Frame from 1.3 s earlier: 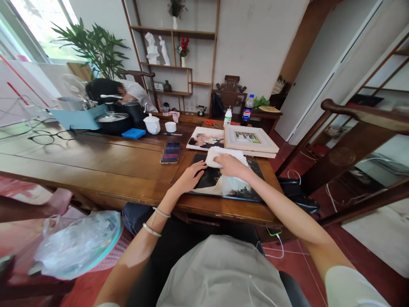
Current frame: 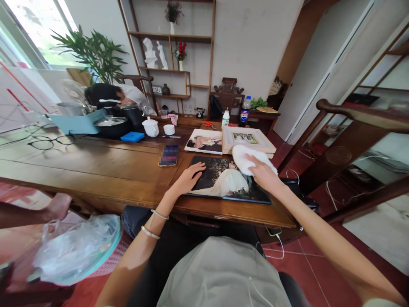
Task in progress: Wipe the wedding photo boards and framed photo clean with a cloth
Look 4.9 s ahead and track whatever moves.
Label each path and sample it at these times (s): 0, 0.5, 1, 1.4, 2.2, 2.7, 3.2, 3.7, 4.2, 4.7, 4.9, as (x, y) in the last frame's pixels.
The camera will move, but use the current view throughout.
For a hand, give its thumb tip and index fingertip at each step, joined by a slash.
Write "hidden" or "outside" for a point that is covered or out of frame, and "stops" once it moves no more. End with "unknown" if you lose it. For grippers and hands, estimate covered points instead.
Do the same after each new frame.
white fluffy cloth: (253, 161) (245, 186) (247, 165) (245, 190) (248, 195) (243, 164) (238, 180) (235, 183) (229, 160) (228, 186) (228, 170)
right hand: (259, 174)/(249, 175) (237, 208)/(241, 205) (239, 177)/(239, 175) (243, 210)/(241, 210) (244, 218)/(239, 216) (230, 173)/(231, 170) (228, 194)/(228, 194) (222, 199)/(221, 196) (218, 168)/(220, 167) (214, 204)/(215, 201) (212, 183)/(214, 179)

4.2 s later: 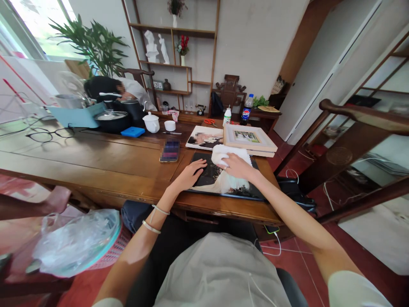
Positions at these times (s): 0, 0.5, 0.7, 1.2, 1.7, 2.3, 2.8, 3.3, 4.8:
white fluffy cloth: (231, 158) (229, 184) (229, 168) (218, 190) (224, 157) (240, 160) (256, 176) (248, 161) (251, 190)
right hand: (219, 166)/(221, 164) (215, 201)/(216, 198) (213, 180)/(215, 177) (201, 210)/(202, 206) (221, 162)/(217, 163) (241, 166)/(237, 167) (257, 194)/(248, 194) (240, 174)/(241, 173) (251, 212)/(243, 213)

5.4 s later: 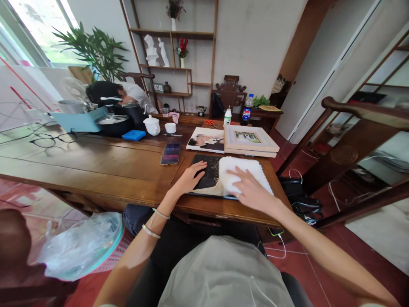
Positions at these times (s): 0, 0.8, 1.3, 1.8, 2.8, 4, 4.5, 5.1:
white fluffy cloth: (243, 176) (216, 192) (223, 185) (347, 144) (317, 176) (267, 186) (264, 183) (262, 191)
dark wedding photo board with white back and gold stand: (228, 177) (228, 177) (231, 181) (274, 137) (225, 174) (231, 182) (231, 180) (228, 178)
left hand: (205, 172)/(210, 166) (183, 155)/(184, 153) (182, 159)/(184, 155) (209, 175)/(209, 169) (192, 168)/(194, 167) (204, 182)/(193, 169) (201, 180)/(194, 173) (205, 179)/(206, 171)
right hand: (235, 192)/(232, 194) (216, 219)/(204, 212) (206, 205)/(206, 205) (289, 155)/(318, 150) (303, 183)/(313, 177) (276, 207)/(264, 207) (266, 201)/(256, 201) (266, 213)/(253, 212)

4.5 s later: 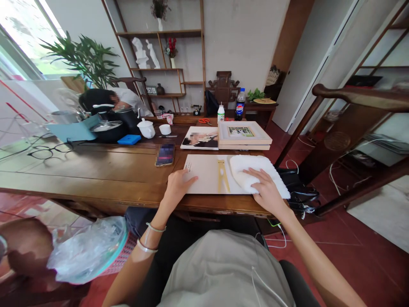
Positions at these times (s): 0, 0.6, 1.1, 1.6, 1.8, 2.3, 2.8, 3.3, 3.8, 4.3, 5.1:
white fluffy cloth: (257, 175) (254, 183) (244, 159) (245, 166) (242, 158) (249, 174) (246, 169) (238, 159) (231, 181) (220, 177) (208, 188)
left hand: (196, 178)/(189, 171) (198, 176)/(200, 169) (198, 178)/(200, 168) (195, 174)/(201, 168) (195, 174)/(201, 168) (195, 174)/(200, 168) (195, 174)/(200, 168) (195, 173)/(200, 168) (194, 170)/(199, 166) stops
right hand: (259, 193)/(250, 193) (259, 204)/(246, 204) (237, 172)/(234, 172) (236, 178)/(235, 178) (236, 168)/(233, 168) (247, 191)/(241, 191) (241, 183)/(238, 184) (232, 167)/(231, 168) (226, 202)/(218, 198) (207, 193)/(204, 189) (191, 209)/(191, 202)

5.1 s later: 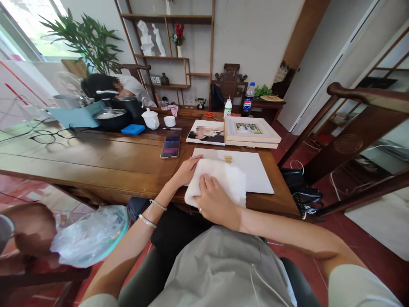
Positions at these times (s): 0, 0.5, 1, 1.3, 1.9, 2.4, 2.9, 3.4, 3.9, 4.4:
white fluffy cloth: (216, 183) (216, 153) (243, 152) (261, 180) (251, 155) (259, 176) (258, 175) (251, 153) (266, 189) (247, 157)
right hand: (198, 203)/(198, 196) (208, 154)/(204, 153) (240, 158)/(236, 159) (264, 199)/(254, 200) (244, 164)/(241, 161) (267, 192)/(255, 194) (257, 190)/(250, 190) (240, 161)/(241, 161) (268, 212)/(259, 214) (234, 161)/(236, 164)

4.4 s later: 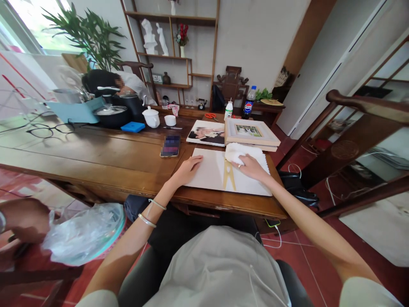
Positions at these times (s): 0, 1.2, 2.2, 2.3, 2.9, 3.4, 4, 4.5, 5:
white fluffy cloth: (247, 159) (228, 182) (220, 153) (213, 152) (252, 158) (253, 168) (262, 189) (251, 155) (259, 188)
right hand: (234, 162)/(235, 165) (213, 202)/(209, 196) (212, 157)/(207, 155) (205, 154)/(200, 154) (249, 168)/(245, 167) (255, 181)/(245, 179) (265, 212)/(253, 212) (239, 162)/(240, 163) (266, 209)/(253, 209)

